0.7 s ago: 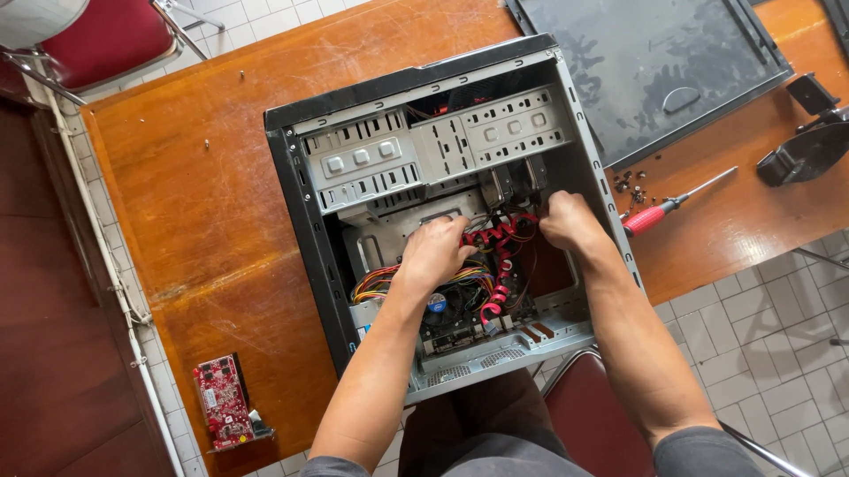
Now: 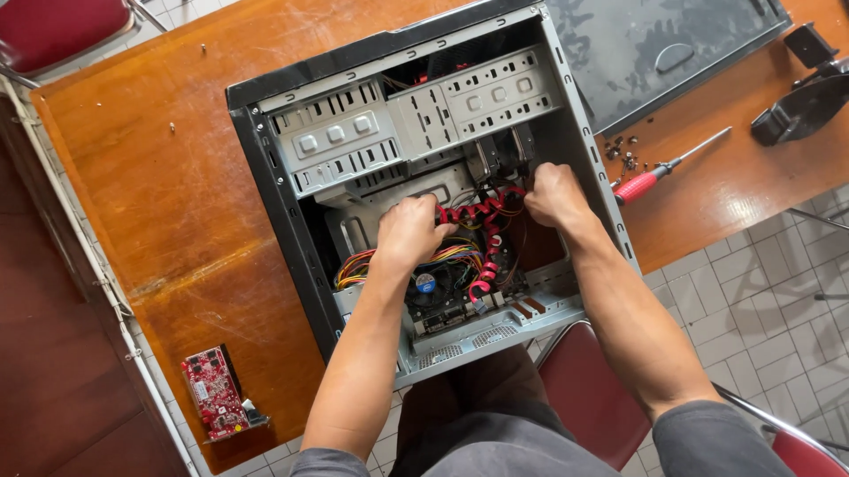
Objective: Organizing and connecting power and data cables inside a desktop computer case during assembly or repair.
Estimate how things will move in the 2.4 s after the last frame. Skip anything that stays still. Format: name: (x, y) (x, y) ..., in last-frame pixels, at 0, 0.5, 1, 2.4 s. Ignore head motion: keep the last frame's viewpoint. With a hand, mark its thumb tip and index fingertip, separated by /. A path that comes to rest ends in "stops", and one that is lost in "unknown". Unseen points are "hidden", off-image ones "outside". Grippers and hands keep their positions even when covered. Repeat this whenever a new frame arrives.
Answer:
red coiled SATA data cable: (480, 208) (477, 206) (454, 188) (508, 172)
left hand: (450, 230)/(432, 217) (443, 219)/(436, 199) (445, 193)/(444, 188) (468, 226)/(445, 205)
right hand: (535, 193)/(541, 204) (535, 190)/(544, 200) (461, 199)/(453, 177) (527, 133)/(520, 163)

